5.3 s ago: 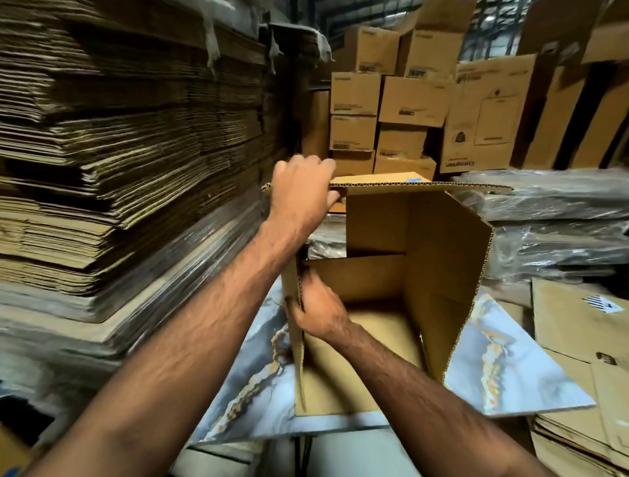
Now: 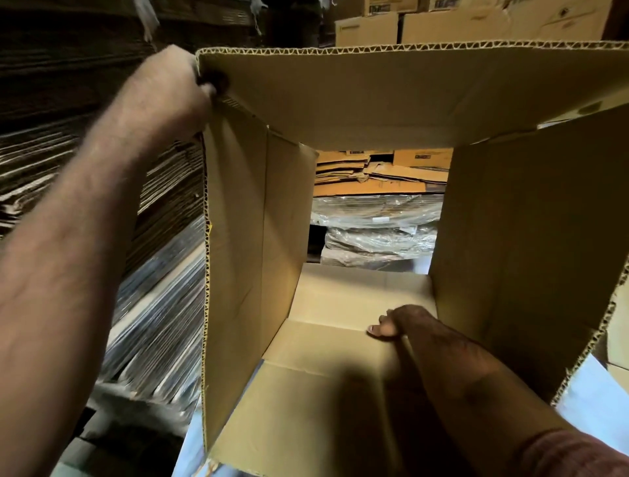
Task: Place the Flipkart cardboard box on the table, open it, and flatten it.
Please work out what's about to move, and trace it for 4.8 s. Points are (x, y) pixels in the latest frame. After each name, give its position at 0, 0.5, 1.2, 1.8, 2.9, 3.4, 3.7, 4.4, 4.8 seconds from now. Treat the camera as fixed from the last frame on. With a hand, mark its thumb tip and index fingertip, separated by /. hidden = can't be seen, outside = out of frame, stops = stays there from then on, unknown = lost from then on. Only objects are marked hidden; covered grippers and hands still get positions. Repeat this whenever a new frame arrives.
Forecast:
brown Flipkart cardboard box: hidden hidden (382, 278) (367, 279) (352, 301) (365, 307) (388, 303) (524, 329) (507, 327)

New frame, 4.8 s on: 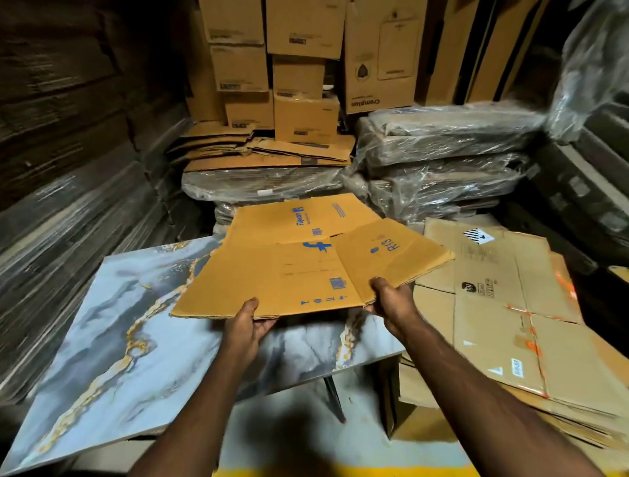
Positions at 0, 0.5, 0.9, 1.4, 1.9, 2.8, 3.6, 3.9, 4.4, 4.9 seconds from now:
brown Flipkart cardboard box: (310, 254) (390, 222) (541, 202) (545, 264) (552, 266) (431, 276) stops
left hand: (258, 301)/(255, 296) (329, 255)/(323, 245) (440, 231)/(437, 228) (464, 296)/(469, 294) (475, 314)/(471, 317) (488, 328)/(481, 325) outside outside unknown
right hand: (372, 281)/(374, 278) (452, 256)/(453, 259) (596, 247)/(602, 252) (542, 310)/(541, 310) (553, 329)/(551, 328) (543, 331)/(526, 337) (73, 430)/(48, 450) outside unknown

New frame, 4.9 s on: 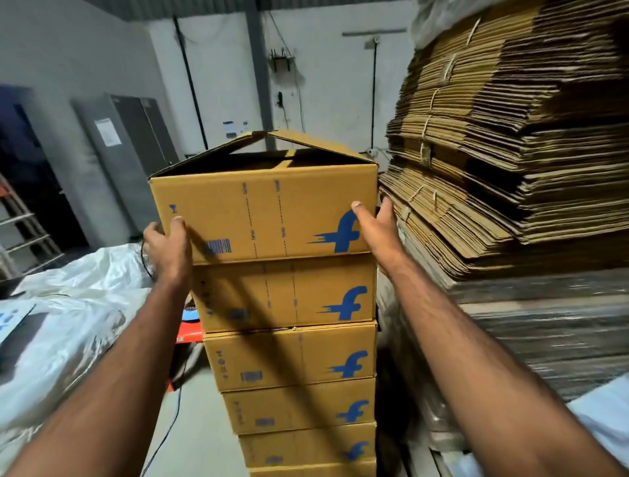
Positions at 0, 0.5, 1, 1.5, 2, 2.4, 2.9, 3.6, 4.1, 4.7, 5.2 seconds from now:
brown Flipkart cardboard box: (267, 207) (249, 183) (249, 126) (591, 142) hidden hidden outside outside outside outside outside
left hand: (176, 215)/(169, 226) (148, 197)/(158, 201) (121, 122)/(150, 132) (271, 122)/(302, 135) outside outside outside outside outside outside outside
right hand: (350, 197)/(380, 195) (354, 163)/(367, 168) (451, 146)/(469, 171) unknown

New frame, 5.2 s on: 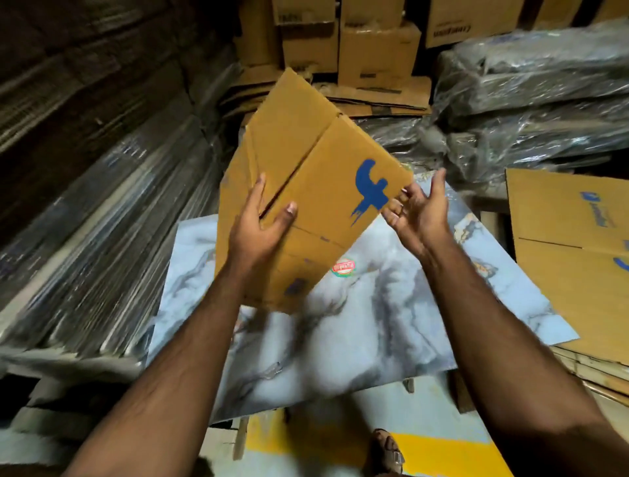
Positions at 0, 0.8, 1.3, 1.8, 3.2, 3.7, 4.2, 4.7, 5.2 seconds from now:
brown Flipkart cardboard box: (300, 192) (293, 213) (332, 233) (334, 237) (344, 224) (335, 221) (329, 223) (318, 224) (323, 230)
left hand: (292, 204)/(264, 176) (246, 245)/(287, 239) (320, 283)/(331, 300) (319, 269)/(305, 288) (317, 192)/(292, 196) (308, 183)/(288, 189) (304, 170)/(285, 178) (296, 168)/(277, 172) (295, 250)/(298, 241)
right hand: (436, 169)/(389, 180) (299, 240)/(293, 177) (344, 260)/(345, 253) (372, 236)/(358, 252) (316, 223)/(323, 210) (314, 215)/(313, 201) (290, 211)/(302, 189) (282, 241)/(296, 237) (318, 323)/(315, 326)

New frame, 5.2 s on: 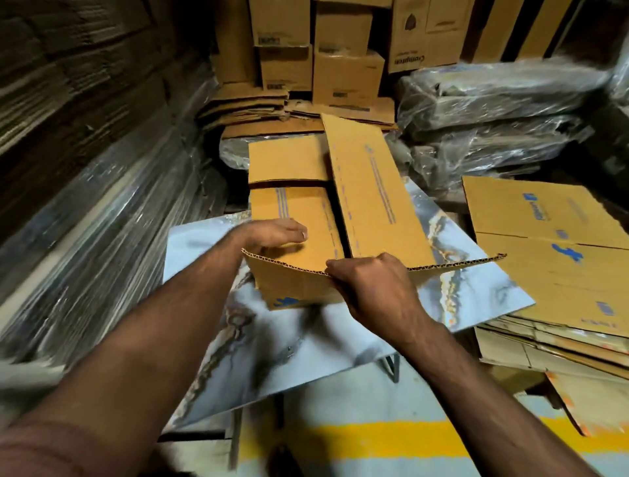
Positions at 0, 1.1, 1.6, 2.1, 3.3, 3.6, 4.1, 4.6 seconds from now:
brown Flipkart cardboard box: (339, 216) (338, 224) (323, 220) (353, 216) (333, 224) (337, 222) (320, 207) (318, 214)
left hand: (309, 238)/(307, 233) (331, 322)/(314, 274) (326, 318)/(302, 287) (305, 299)/(300, 266) (290, 310)/(298, 278) (287, 313)/(300, 286) (291, 279)/(267, 239) (291, 281)/(265, 264)
right hand: (345, 290)/(348, 288) (314, 284)/(318, 250) (398, 241)/(395, 214) (484, 256)/(490, 218) (334, 224)/(352, 194) (339, 171)/(339, 181) (345, 89)/(337, 91) (324, 159)/(325, 171)

